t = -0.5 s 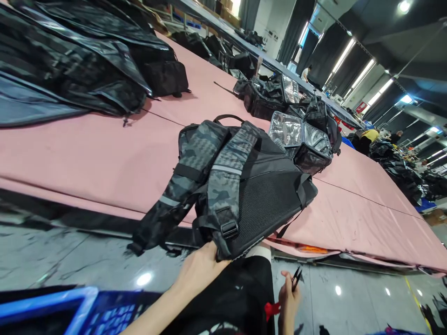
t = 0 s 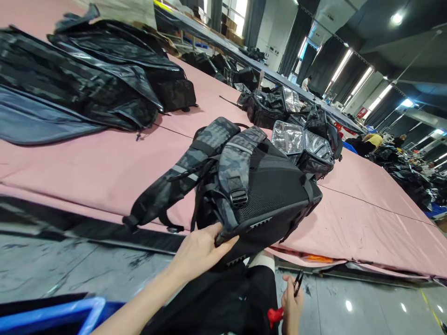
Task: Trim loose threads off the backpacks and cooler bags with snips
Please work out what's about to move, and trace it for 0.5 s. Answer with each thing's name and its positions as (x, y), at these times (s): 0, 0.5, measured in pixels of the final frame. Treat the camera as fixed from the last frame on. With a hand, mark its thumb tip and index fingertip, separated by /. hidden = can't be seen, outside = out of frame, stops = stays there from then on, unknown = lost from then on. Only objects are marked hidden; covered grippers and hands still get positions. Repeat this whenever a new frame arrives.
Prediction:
black thread snips with red ribbon: (298, 285) (318, 245)
left hand: (234, 236)/(221, 243) (261, 235)/(242, 234)
right hand: (291, 278)/(282, 280) (304, 231)/(307, 214)

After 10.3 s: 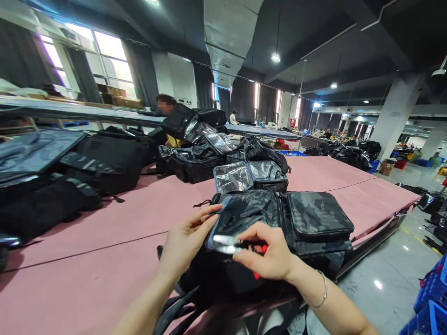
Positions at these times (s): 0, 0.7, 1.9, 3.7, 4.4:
grey camouflage backpack: (276, 242) (280, 244) (281, 247) (284, 267) (282, 265)
black thread snips with red ribbon: (232, 245) (241, 230) (235, 237) (267, 240) (270, 242)
left hand: (222, 218)/(220, 210) (215, 222)/(213, 227) (208, 225)/(205, 230) (224, 265)/(236, 257) (238, 281)/(247, 253)
right hand: (230, 257)/(235, 244) (230, 234)/(235, 231) (225, 239)/(226, 238) (268, 240)/(266, 244) (273, 242)/(268, 246)

